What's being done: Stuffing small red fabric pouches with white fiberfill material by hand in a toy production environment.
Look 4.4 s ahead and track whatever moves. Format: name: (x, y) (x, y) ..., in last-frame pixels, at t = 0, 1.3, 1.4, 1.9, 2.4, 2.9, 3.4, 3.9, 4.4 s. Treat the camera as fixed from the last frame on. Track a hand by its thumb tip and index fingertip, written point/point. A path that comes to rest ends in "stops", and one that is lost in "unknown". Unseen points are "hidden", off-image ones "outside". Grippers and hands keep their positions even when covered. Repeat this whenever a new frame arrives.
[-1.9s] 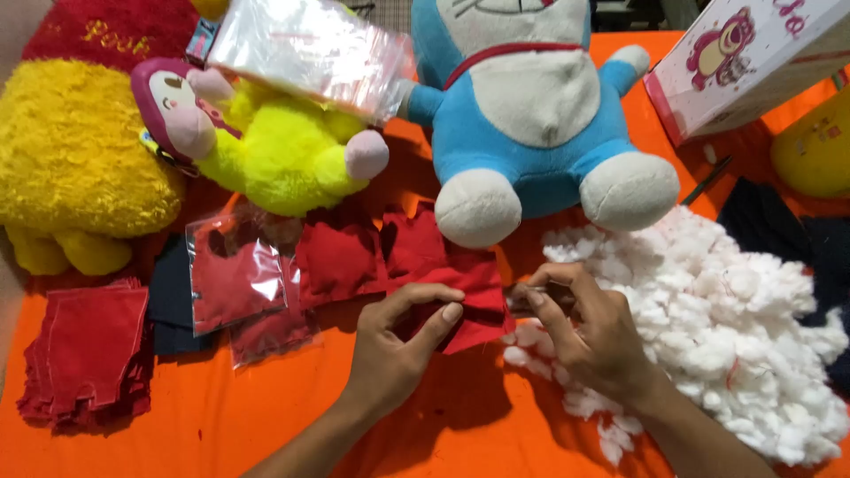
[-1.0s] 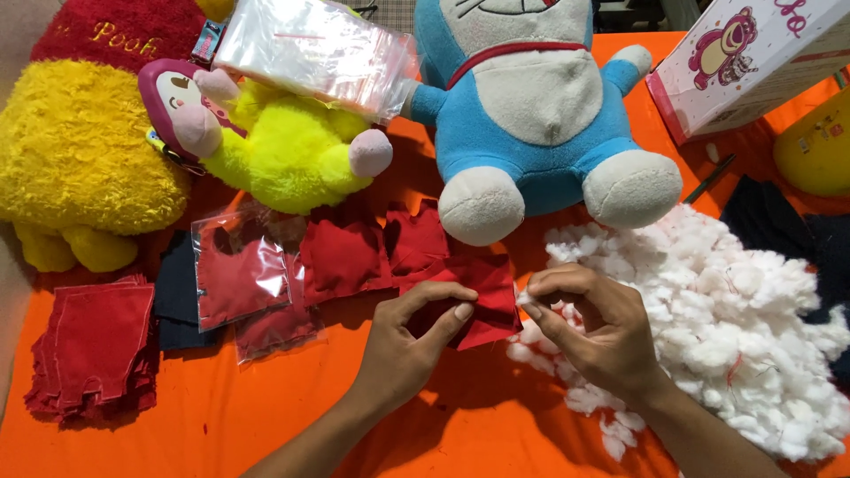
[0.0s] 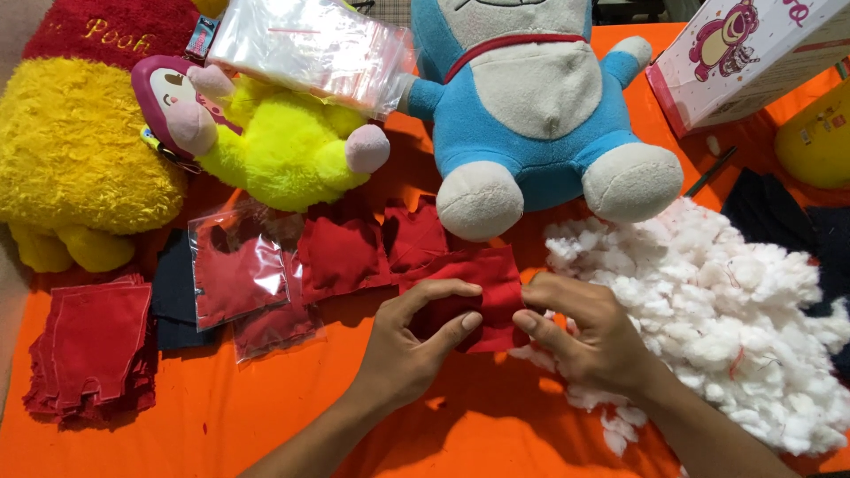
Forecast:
red fabric pouch: (470, 300) (454, 286) (454, 288) (464, 300) stops
left hand: (478, 317)/(479, 293) (444, 299)/(464, 287) (445, 302)/(466, 290) (455, 306)/(478, 302) (453, 306)/(477, 302) stops
right hand: (517, 319)/(505, 305) (539, 304)/(518, 276) (527, 332)/(511, 290) (508, 351)/(483, 323) (521, 308)/(514, 301) (509, 322)/(500, 306) (518, 318)/(503, 302) (511, 316)/(505, 302) (525, 306)/(524, 287)

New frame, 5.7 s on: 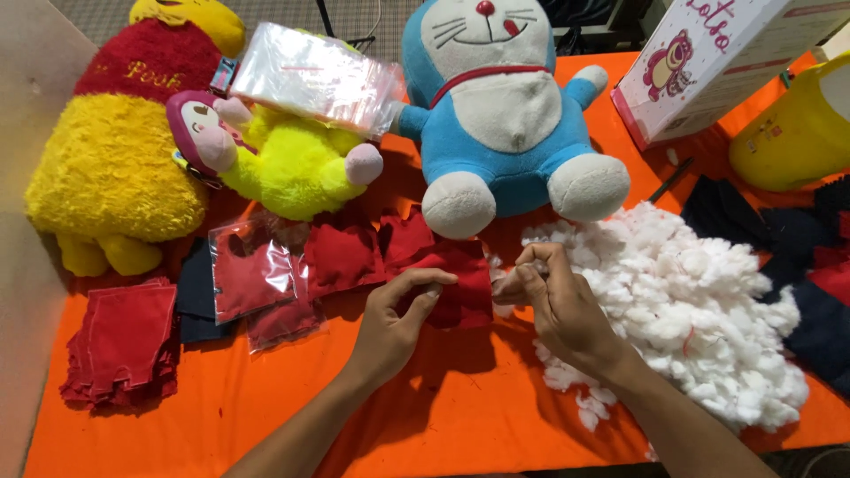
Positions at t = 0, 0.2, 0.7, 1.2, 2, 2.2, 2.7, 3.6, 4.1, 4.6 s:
small white fiberfill tuft: (538, 267) (528, 274) (501, 294) (501, 284) (493, 295) (499, 294) (504, 291) (486, 308) (496, 288) (496, 277)
left hand: (433, 289)/(455, 277) (434, 289)/(456, 274) (449, 291)/(456, 275) (454, 292)/(463, 281) (453, 296)/(456, 283) (457, 300)/(462, 287) (464, 308)/(466, 284) (465, 311)/(468, 291) (453, 302)/(453, 280) (459, 301)/(456, 283)
right hand: (522, 267)/(514, 267) (515, 268)/(514, 274) (494, 297)/(484, 293) (503, 291)/(502, 276) (489, 310)/(478, 289) (501, 296)/(485, 287) (501, 294)/(495, 278) (488, 320)/(463, 309) (507, 295)/(498, 280) (500, 281)/(506, 273)

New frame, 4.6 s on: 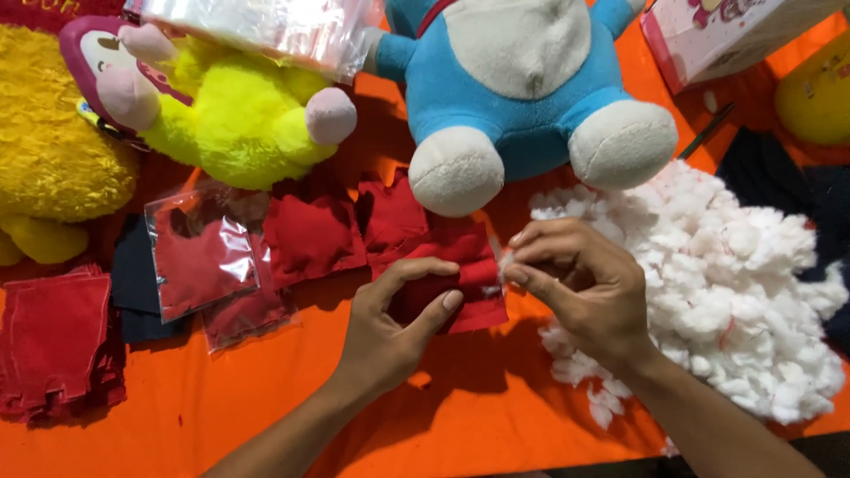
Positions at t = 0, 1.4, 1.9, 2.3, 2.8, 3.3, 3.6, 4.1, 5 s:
red fabric pouch: (445, 280) (449, 279) (450, 280) (449, 280) (446, 283) (459, 293) (466, 286) (475, 294) (477, 297)
left hand: (458, 295)/(454, 271) (462, 297)/(466, 269) (458, 293)/(462, 269) (456, 297)/(460, 274) (455, 298)/(459, 274) (469, 315)/(477, 290) (462, 312)/(479, 288) (476, 329)/(492, 317) (476, 325)/(488, 308)
right hand: (510, 271)/(516, 260) (510, 280)/(494, 266) (500, 289)/(495, 279) (516, 296)/(494, 309) (506, 294)/(498, 293) (485, 336)/(481, 336) (508, 304)/(498, 313) (497, 322)/(472, 297) (493, 327)/(479, 314)

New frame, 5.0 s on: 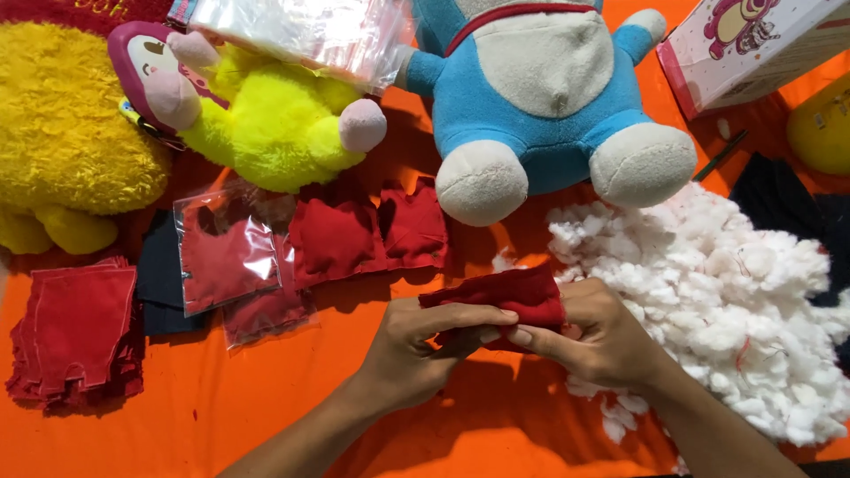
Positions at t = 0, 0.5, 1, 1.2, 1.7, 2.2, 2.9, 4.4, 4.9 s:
red fabric pouch: (497, 307) (487, 309) (488, 301) (492, 306) (484, 301) (496, 324) (506, 288) stops
left hand: (496, 334)/(509, 317) (494, 333)/(500, 290) (492, 328)/(497, 289) (497, 334)/(503, 301) (478, 308)/(491, 285) (493, 337)/(510, 301) (466, 299)/(465, 263) (478, 310)/(486, 280) (475, 296)/(485, 271)
right hand: (512, 337)/(497, 323) (511, 341)/(493, 321) (526, 314)/(524, 326) (513, 336)/(505, 335) (522, 317)/(518, 333) (505, 370)/(508, 368) (502, 327)/(526, 312) (510, 315)/(505, 286) (495, 323)/(487, 308)

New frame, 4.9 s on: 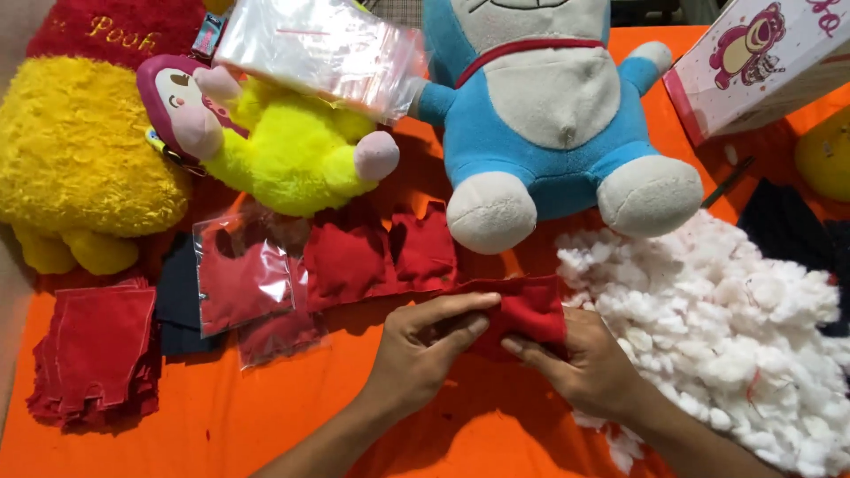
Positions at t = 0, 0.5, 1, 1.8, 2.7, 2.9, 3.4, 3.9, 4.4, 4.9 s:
left hand: (486, 323)/(496, 297) (490, 332)/(502, 310) (486, 331)/(498, 304) (489, 332)/(506, 309) (487, 334)/(504, 313) (484, 330)/(499, 300) (487, 339)/(501, 301) (485, 333)/(493, 288) (482, 334)/(488, 292) (480, 332)/(483, 282)
right hand: (505, 349)/(498, 333) (503, 359)/(491, 342) (502, 353)/(504, 343) (508, 356)/(507, 357) (508, 361)/(495, 343) (509, 355)/(513, 342) (507, 362)/(502, 368) (506, 363)/(513, 367) (516, 356)/(505, 345) (514, 351)/(519, 331)

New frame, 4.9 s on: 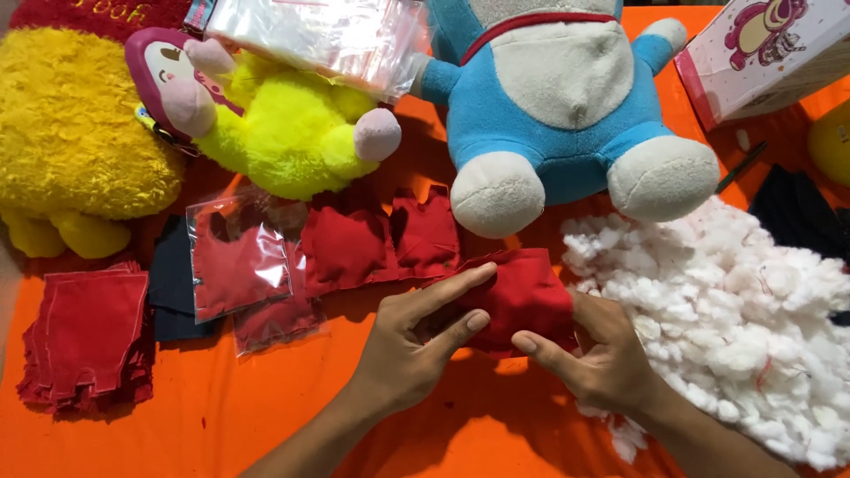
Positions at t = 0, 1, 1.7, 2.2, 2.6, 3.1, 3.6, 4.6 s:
left hand: (485, 318)/(489, 266) (493, 331)/(505, 280) (498, 343)/(514, 287) (489, 334)/(514, 304) (493, 337)/(509, 292) (498, 336)/(510, 290) (497, 340)/(519, 306) (496, 341)/(517, 316)
right hand: (519, 338)/(524, 317) (509, 353)/(516, 351) (515, 355)/(513, 340) (513, 350)/(513, 345) (514, 349)/(519, 337) (510, 348)/(509, 322) (511, 361)/(499, 356) (528, 345)/(527, 348)

